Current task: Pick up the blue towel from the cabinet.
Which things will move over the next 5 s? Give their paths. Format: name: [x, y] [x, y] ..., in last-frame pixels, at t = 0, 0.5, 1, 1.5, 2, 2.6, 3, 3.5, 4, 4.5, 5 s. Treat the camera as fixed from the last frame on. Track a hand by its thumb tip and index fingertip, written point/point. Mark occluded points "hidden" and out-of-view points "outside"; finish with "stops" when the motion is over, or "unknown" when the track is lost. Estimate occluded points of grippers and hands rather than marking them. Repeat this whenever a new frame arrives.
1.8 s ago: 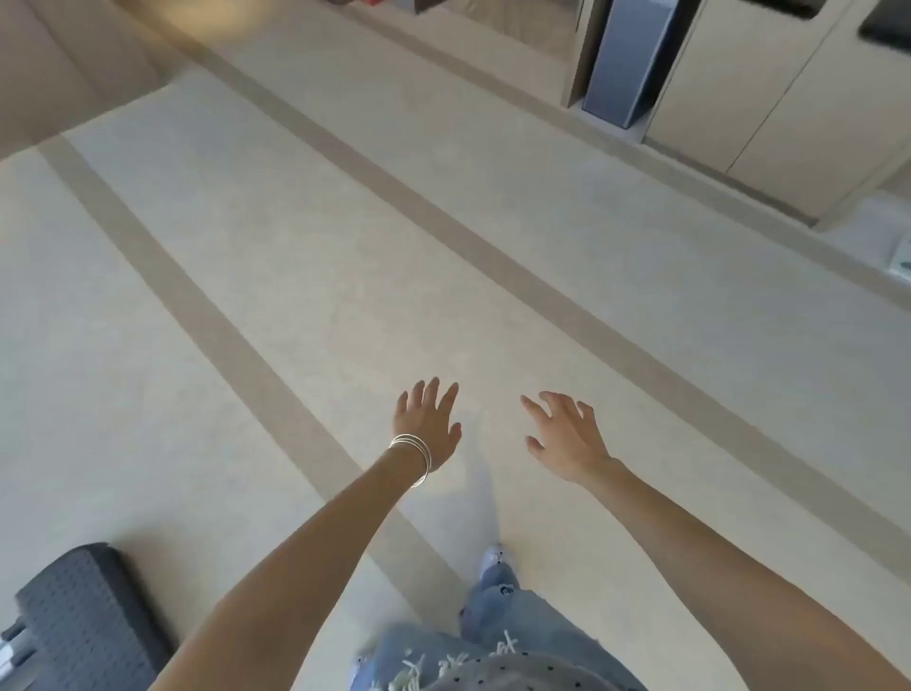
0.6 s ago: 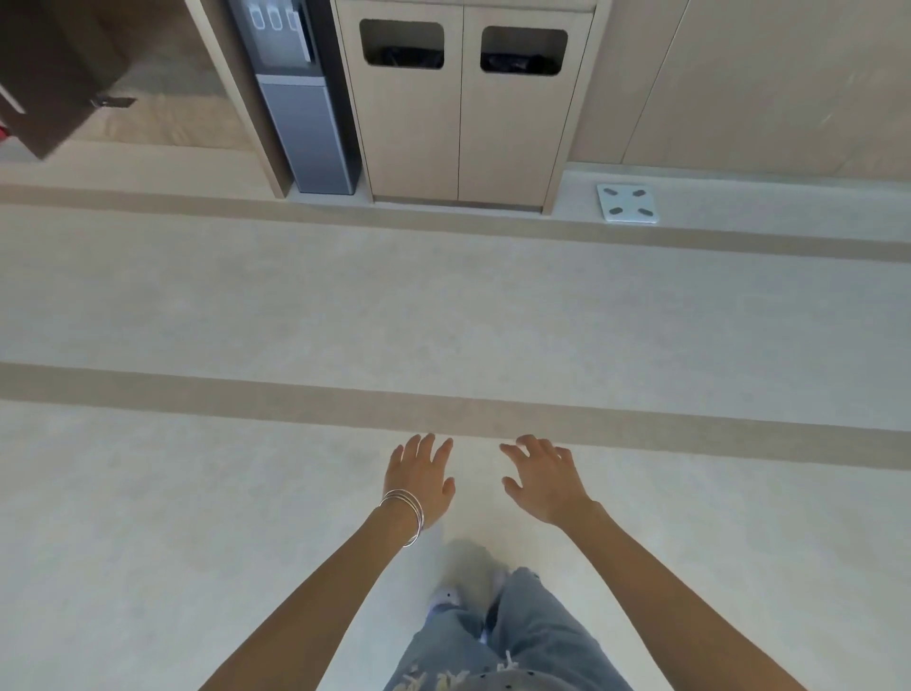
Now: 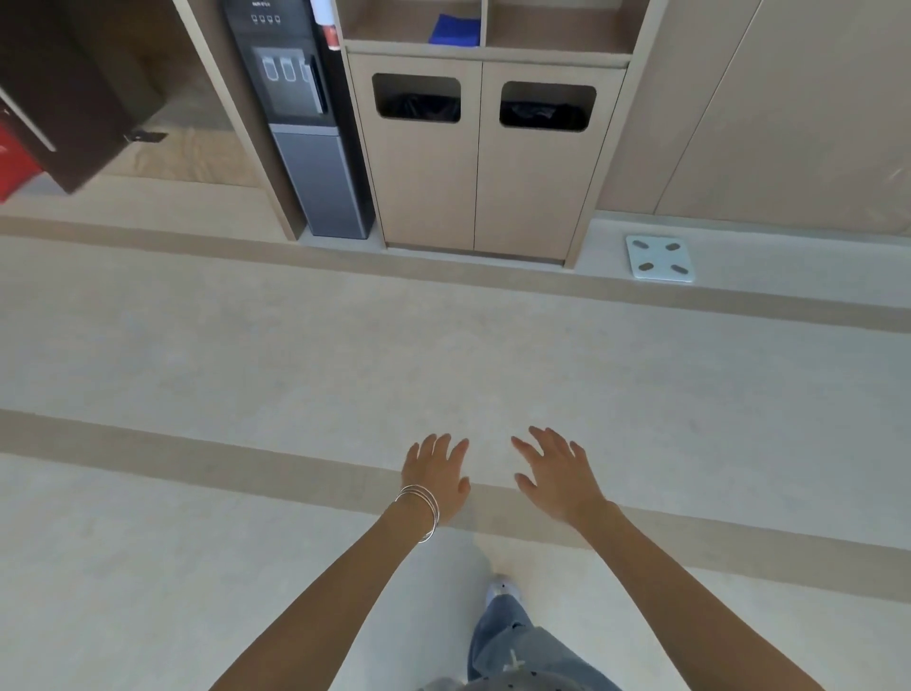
left hand: [463, 470]/[462, 431] [464, 366]/[461, 341] [443, 240]/[443, 221] [459, 186]/[456, 173] [464, 143]/[458, 132] [447, 93]/[442, 81] [435, 68]/[431, 56] [423, 52]/[418, 41] [412, 49]/[405, 39] [409, 54]/[403, 45] [402, 63]/[394, 56]
right hand: [518, 470]/[515, 432] [512, 367]/[511, 346] [474, 247]/[476, 232] [491, 188]/[492, 178] [503, 144]/[501, 137] [473, 95]/[471, 87] [457, 63]/[454, 54] [443, 30]/[441, 19] [425, 38]/[422, 31] stops

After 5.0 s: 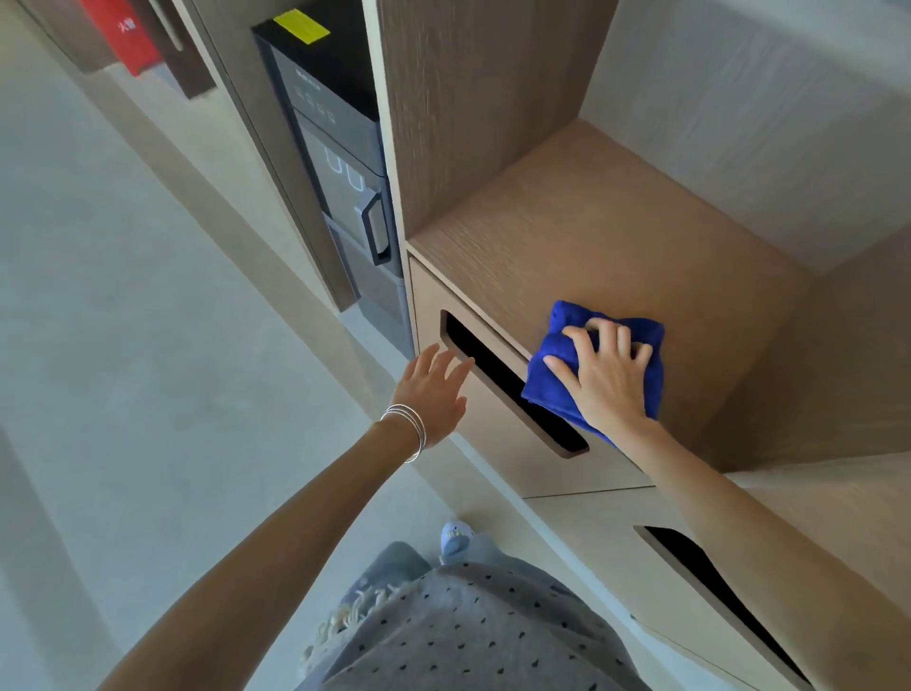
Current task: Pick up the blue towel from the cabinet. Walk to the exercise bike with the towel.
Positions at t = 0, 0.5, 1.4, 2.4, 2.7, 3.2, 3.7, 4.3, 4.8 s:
blue towel: [595, 370] [596, 365] [574, 334] [145, 561] outside outside outside outside outside
left hand: [465, 394]/[468, 352] [449, 418]/[460, 374] [463, 389]/[475, 341] [84, 602]/[63, 542] outside outside outside outside outside
right hand: [550, 358]/[574, 336] [573, 441]/[560, 372] [562, 371]/[559, 350] [129, 548]/[112, 538] outside outside outside outside outside

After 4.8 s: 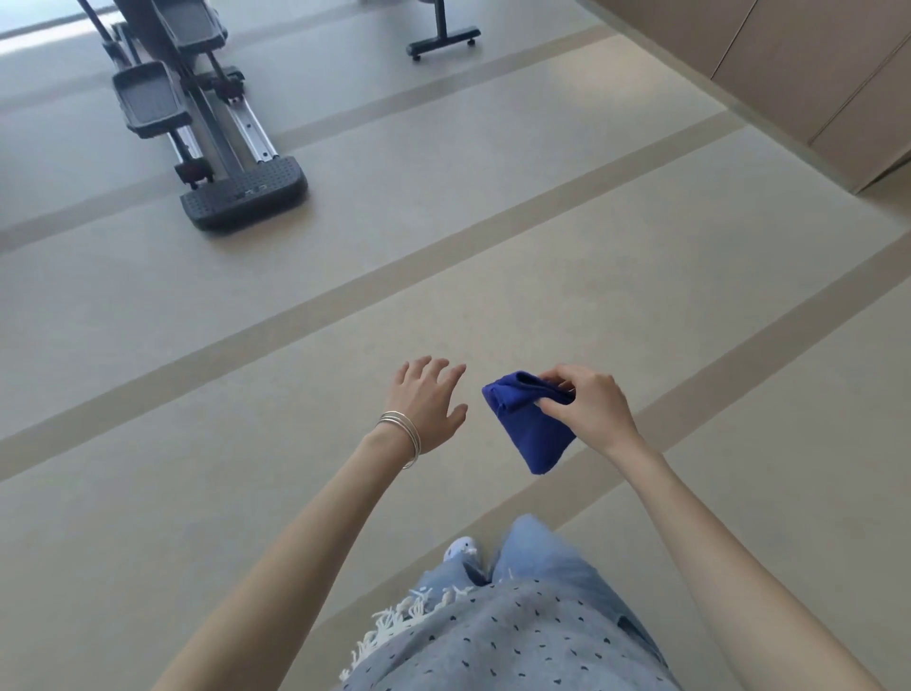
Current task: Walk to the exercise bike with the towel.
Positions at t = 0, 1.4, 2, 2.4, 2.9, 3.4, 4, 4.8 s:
blue towel: [531, 417] [421, 77] [405, 36] outside outside outside outside outside
left hand: [464, 401]/[460, 360] [386, 97]/[384, 82] [373, 36]/[374, 25] outside outside outside outside outside
right hand: [545, 403]/[535, 390] [431, 79]/[424, 68] [415, 26]/[411, 23] outside outside outside outside outside

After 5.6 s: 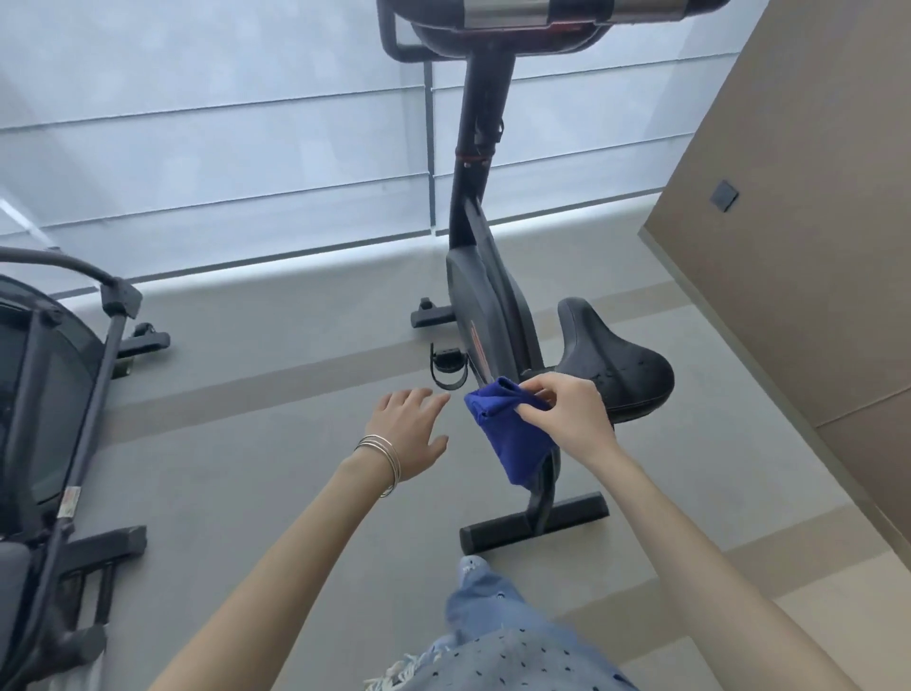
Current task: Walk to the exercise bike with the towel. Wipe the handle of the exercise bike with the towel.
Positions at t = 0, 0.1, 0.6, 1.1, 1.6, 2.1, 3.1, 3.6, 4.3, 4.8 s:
blue towel: [512, 427] [512, 386] [492, 266] [463, 107] [494, 2] [507, 24] outside [531, 3] outside [530, 7]
left hand: [447, 430]/[445, 387] [447, 395]/[446, 354] [437, 262]/[439, 222] [408, 101]/[427, 59] [437, 6]/outside [452, 6]/outside [444, 12]/outside outside stops
right hand: [520, 405]/[518, 390] [520, 366]/[518, 352] [504, 239]/[498, 227] [493, 72]/[489, 57] outside outside [512, 9]/outside [501, 33]/outside [483, 32]/outside [500, 32]/outside

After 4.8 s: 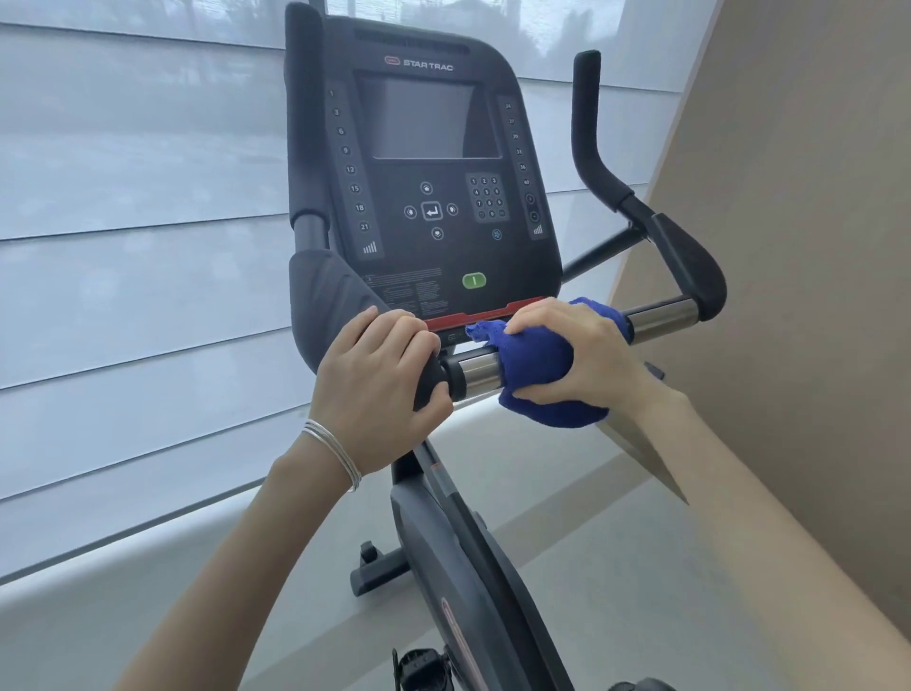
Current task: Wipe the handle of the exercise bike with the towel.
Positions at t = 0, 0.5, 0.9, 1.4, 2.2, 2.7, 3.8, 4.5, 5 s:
blue towel: [552, 363] [571, 354] [546, 358] [535, 460] [500, 407] [645, 404] [691, 315] [655, 348] [695, 371]
left hand: [440, 375]/[423, 357] [442, 375]/[424, 361] [439, 372]/[426, 356] [439, 372]/[426, 356] [437, 374]/[425, 361] [454, 379]/[435, 366] [585, 344]/[575, 326] [584, 341]/[569, 330] [596, 341]/[580, 330]
right hand: [511, 389]/[506, 332] [532, 379]/[529, 323] [560, 389]/[550, 316] [556, 451]/[540, 424] [510, 404]/[527, 388] [670, 399]/[667, 371] [697, 297]/[702, 276] [663, 332]/[671, 315] [698, 349]/[711, 346]

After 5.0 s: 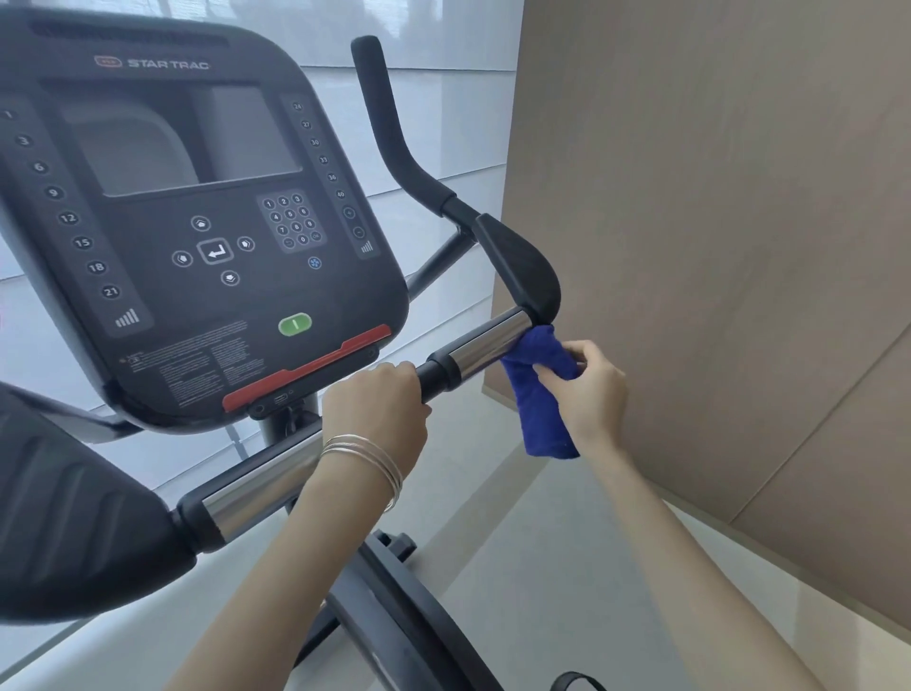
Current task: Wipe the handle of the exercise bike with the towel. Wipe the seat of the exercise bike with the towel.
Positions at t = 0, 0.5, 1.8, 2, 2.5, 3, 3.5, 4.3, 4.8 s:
blue towel: [542, 388] [520, 399] [557, 389] [590, 310] [439, 357] [481, 342] [409, 387] outside outside
left hand: [423, 388]/[405, 377] [426, 387]/[406, 373] [424, 388]/[405, 377] [422, 384]/[403, 377] [404, 406]/[375, 391] [402, 402]/[380, 386] [255, 486]/[220, 463] [385, 682]/[402, 624] outside
right hand: [540, 364]/[552, 356] [518, 383]/[519, 374] [551, 360]/[562, 346] [592, 295]/[600, 266] [410, 329]/[418, 324] [457, 307]/[444, 302] [352, 353]/[368, 347] outside outside

